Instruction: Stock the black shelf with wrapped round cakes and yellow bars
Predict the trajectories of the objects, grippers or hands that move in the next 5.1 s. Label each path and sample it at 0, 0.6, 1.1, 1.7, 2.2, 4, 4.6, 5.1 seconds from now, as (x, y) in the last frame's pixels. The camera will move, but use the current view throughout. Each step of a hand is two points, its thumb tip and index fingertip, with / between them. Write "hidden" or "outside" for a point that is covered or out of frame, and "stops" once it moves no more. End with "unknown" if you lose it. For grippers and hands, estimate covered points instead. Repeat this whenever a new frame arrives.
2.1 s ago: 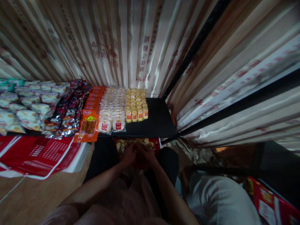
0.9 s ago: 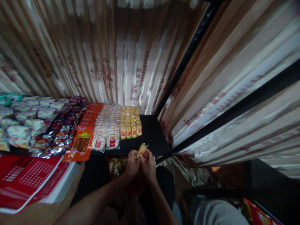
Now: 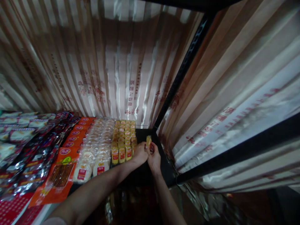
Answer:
yellow wrapped bar: (149, 142) (140, 127) (138, 127) stops
left hand: (146, 148)/(149, 145) (139, 134)/(138, 132) (139, 133)/(137, 130) (139, 137)/(142, 134) (147, 187)/(153, 176) unknown
right hand: (147, 147)/(150, 143) (140, 130)/(140, 130) (139, 130)/(138, 127) (143, 137)/(141, 133) (145, 177)/(144, 173) (123, 198)/(120, 196) (125, 205)/(126, 195) (135, 201)/(134, 196)

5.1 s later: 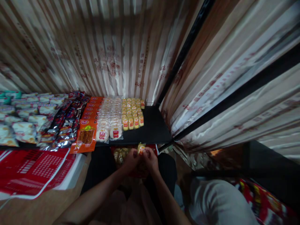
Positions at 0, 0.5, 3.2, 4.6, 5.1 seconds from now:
yellow wrapped bar: (141, 149) (148, 141) (147, 106) stops
left hand: (140, 154)/(139, 153) (146, 145)/(146, 143) (151, 109)/(153, 109) unknown
right hand: (144, 151)/(143, 149) (147, 143)/(149, 138) (150, 107)/(149, 105) (143, 155)/(142, 150) unknown

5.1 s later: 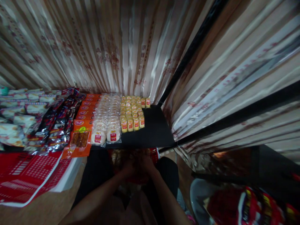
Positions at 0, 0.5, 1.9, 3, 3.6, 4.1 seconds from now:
pair of yellow wrapped bars: hidden (145, 160) (157, 130) (148, 103) stops
left hand: (141, 166)/(141, 163) (142, 167)/(143, 162) (156, 136)/(157, 133) (147, 110)/(148, 107) (148, 109)/(148, 109) (150, 112)/(151, 112)

